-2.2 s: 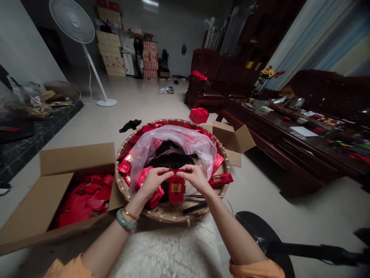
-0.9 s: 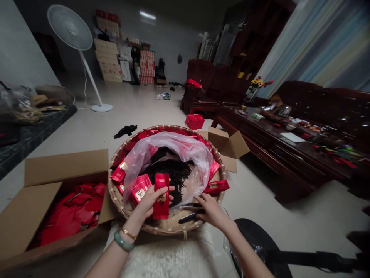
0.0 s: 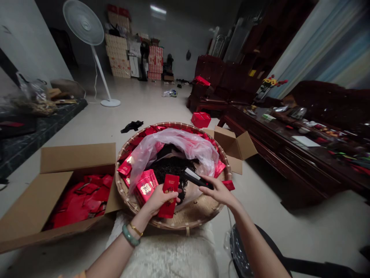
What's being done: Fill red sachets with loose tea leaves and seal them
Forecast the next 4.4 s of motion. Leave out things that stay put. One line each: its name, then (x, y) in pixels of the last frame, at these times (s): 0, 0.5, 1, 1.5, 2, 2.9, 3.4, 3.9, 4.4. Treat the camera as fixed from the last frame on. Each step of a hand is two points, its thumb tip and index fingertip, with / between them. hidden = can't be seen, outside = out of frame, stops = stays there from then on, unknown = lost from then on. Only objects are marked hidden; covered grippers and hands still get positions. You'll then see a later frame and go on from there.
red sachet with gold print: (169, 195) (170, 199) (170, 203) (169, 203) (169, 202) (168, 202) (167, 205) (165, 204) (167, 199)
black clamp heat sealer: (199, 180) (182, 180) (181, 181) (180, 180) (180, 179) (180, 180) (179, 182) (181, 183) (195, 183)
left hand: (180, 193)/(178, 186) (183, 196)/(180, 192) (182, 196)/(182, 193) (178, 191)/(180, 198) (168, 181)/(182, 195) (170, 177)/(173, 174) (173, 180)/(175, 179) (177, 187)/(176, 178) (175, 184)/(172, 176)
right hand: (199, 189)/(196, 176) (184, 187)/(181, 178) (183, 186)/(180, 178) (182, 185)/(179, 178) (182, 185)/(179, 178) (183, 186)/(180, 180) (177, 185)/(175, 184) (178, 185)/(177, 184) (191, 184)/(190, 182)

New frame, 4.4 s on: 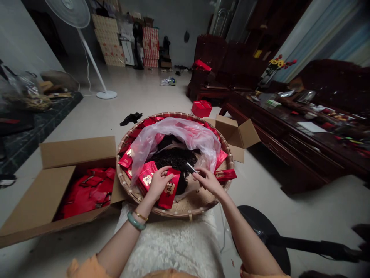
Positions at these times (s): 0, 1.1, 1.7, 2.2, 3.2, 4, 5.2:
red sachet with gold print: (169, 190) (211, 169) (222, 166) (222, 166) hidden hidden hidden
black clamp heat sealer: (197, 173) (202, 188) stops
red sachet with gold print: hidden hidden (154, 181) (154, 178) (169, 188) (170, 193) (170, 188)
left hand: (176, 175)/(173, 167) (167, 169)/(170, 168) (153, 175)/(157, 169) (148, 179)/(154, 170) (167, 186)/(168, 182) (169, 187)/(171, 185) (159, 176)/(161, 166)
right hand: (192, 174)/(192, 172) (224, 160)/(221, 162) (170, 180)/(168, 177) (162, 188)/(161, 188) (178, 176)/(179, 173) (180, 183)/(182, 187) (180, 187)/(173, 188)

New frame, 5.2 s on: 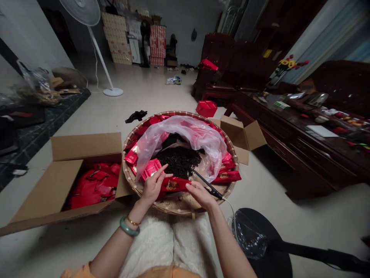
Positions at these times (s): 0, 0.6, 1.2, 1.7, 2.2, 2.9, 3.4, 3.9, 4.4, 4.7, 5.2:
red sachet with gold print: (175, 185) (174, 187) (174, 183) (180, 181) (178, 182) (168, 170) (167, 170) stops
handful of dark tea leaves: hidden hidden hidden hidden hidden hidden hidden hidden (180, 178) (180, 175) (184, 168)
left hand: (165, 173)/(166, 164) (165, 173)/(166, 162) (162, 168)/(162, 159) (175, 184)/(179, 172) (173, 188)/(181, 174) (170, 173)/(168, 161) (170, 172)/(165, 161) stops
right hand: (185, 184)/(178, 185) (186, 182)/(178, 188) (185, 179)/(175, 180) (189, 174)/(177, 178) (185, 174)/(173, 178) (188, 173)/(184, 171) (176, 193)/(176, 176) (176, 189)/(175, 176) (179, 182)/(181, 175) (182, 172)/(182, 170) (190, 162)/(187, 161)

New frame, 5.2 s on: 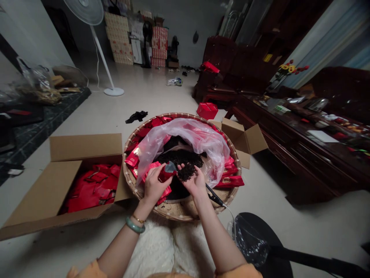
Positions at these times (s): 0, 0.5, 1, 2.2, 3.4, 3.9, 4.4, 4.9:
red sachet with gold print: (167, 172) (175, 171) (175, 171) (172, 173) (171, 172) (169, 172) (173, 184) (177, 189)
handful of dark tea leaves: (186, 172) (196, 158) (187, 160) hidden hidden hidden hidden hidden
left hand: (171, 175)/(166, 164) (176, 175)/(174, 163) (177, 175)/(175, 164) (176, 175)/(172, 163) (174, 173)/(169, 161) (173, 174)/(167, 160) (167, 175)/(168, 175) (177, 184)/(178, 185)
right hand: (193, 167)/(190, 165) (205, 154)/(201, 151) (199, 152)/(193, 152) (179, 169)/(178, 160) (189, 166)/(186, 165) (179, 196)/(178, 183) (185, 184)/(186, 181) (186, 174)/(186, 170)

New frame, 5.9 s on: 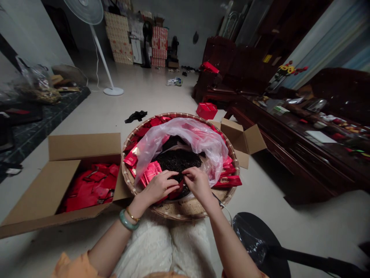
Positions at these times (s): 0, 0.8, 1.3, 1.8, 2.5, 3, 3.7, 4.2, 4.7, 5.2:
red sachet with gold print: (177, 189) (178, 190) (179, 192) (178, 185) (177, 192) (177, 187) (180, 191) (180, 186) (173, 185) (170, 186)
left hand: (177, 186)/(179, 187) (175, 189)/(178, 189) (173, 193)/(177, 192) (176, 186)/(177, 183) (177, 181)/(177, 186) (182, 194)/(179, 182) (177, 198)/(178, 190) (179, 192)/(182, 179) (177, 187)/(173, 172) (174, 188)/(168, 173)
right hand: (187, 177)/(181, 175) (182, 188)/(177, 186) (187, 187)/(184, 176) (188, 174)/(188, 176) (184, 178)/(186, 178) (185, 177)/(185, 177) (179, 193)/(183, 202) (182, 181)/(183, 195) (189, 182)/(181, 181) (178, 192)/(178, 174)

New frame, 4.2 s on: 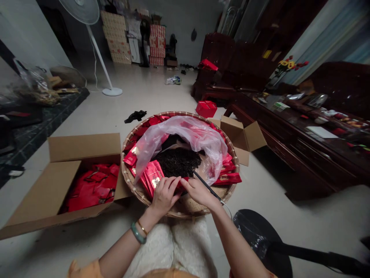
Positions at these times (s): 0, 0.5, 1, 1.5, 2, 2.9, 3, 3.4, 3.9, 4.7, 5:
red sachet with gold print: (180, 185) (172, 183) (170, 184) (167, 179) (173, 184) (173, 186) stops
left hand: (178, 190)/(181, 177) (176, 185)/(172, 171) (173, 186)/(167, 172) (160, 176)/(162, 173) (171, 178)/(173, 178) (171, 180)/(175, 179) (171, 180)/(174, 179) (171, 180)/(173, 180) (172, 180)/(174, 180) (171, 188)/(168, 184) (170, 188)/(170, 183)
right hand: (181, 180)/(183, 193) (187, 180)/(180, 179) (177, 191)/(177, 173) (181, 183)/(177, 180) (188, 169)/(189, 167) (180, 171)/(177, 163) (178, 174)/(174, 163) (186, 165)/(184, 158) (178, 172)/(175, 171) (175, 188)/(177, 189) (176, 188)/(177, 189)

